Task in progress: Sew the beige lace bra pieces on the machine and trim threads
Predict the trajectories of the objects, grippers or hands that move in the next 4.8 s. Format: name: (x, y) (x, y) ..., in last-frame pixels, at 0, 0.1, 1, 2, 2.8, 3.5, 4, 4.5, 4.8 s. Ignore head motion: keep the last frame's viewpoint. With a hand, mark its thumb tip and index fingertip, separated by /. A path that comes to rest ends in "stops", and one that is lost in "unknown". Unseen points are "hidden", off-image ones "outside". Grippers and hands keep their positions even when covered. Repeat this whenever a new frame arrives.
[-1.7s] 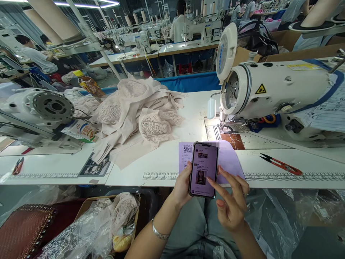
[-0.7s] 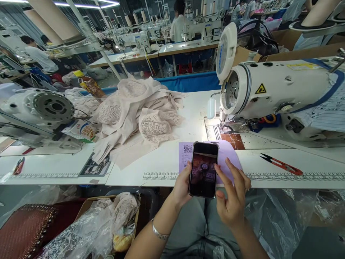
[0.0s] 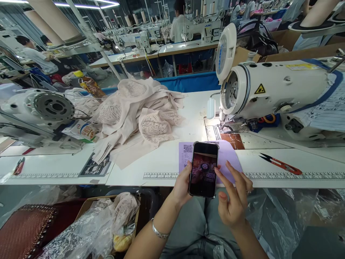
right hand: (223, 192)/(218, 168) (223, 193)/(218, 169) (223, 195)/(217, 172) (221, 195)/(213, 174) (222, 197)/(213, 175) (222, 197)/(214, 174) (220, 195)/(213, 170) (203, 178)/(199, 150) (213, 195)/(205, 171)

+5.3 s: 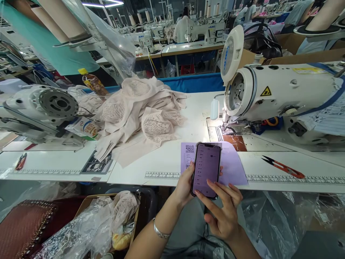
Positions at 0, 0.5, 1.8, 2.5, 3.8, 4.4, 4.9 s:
black smartphone: (206, 170) (206, 170) (206, 171) (206, 172) hidden hidden (240, 173)
right hand: (208, 218)/(196, 192) (219, 217)/(204, 195) (215, 200)/(213, 178) (209, 189)/(208, 172) unknown

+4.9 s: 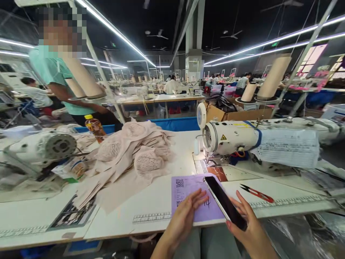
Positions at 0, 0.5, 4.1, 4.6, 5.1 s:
black smartphone: (225, 203) (238, 156) hidden (243, 157) (243, 157)
red thread snips: (258, 194) hidden hidden (264, 182) (268, 186)
right hand: (228, 212)/(235, 189) (232, 160)/(246, 152) unknown

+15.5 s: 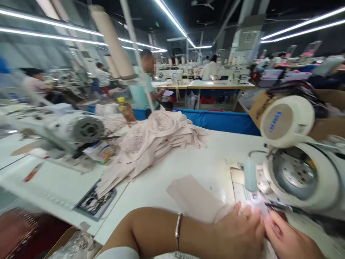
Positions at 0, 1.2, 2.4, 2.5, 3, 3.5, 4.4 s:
beige lace bra piece: (226, 223) outside outside outside outside outside (261, 247)
left hand: (262, 236)/(259, 216) (263, 238)/(259, 210) (262, 237)/(256, 204) (262, 236)/(256, 204) (258, 238)/(263, 221) (248, 217)/(253, 216) (255, 231)/(254, 225)

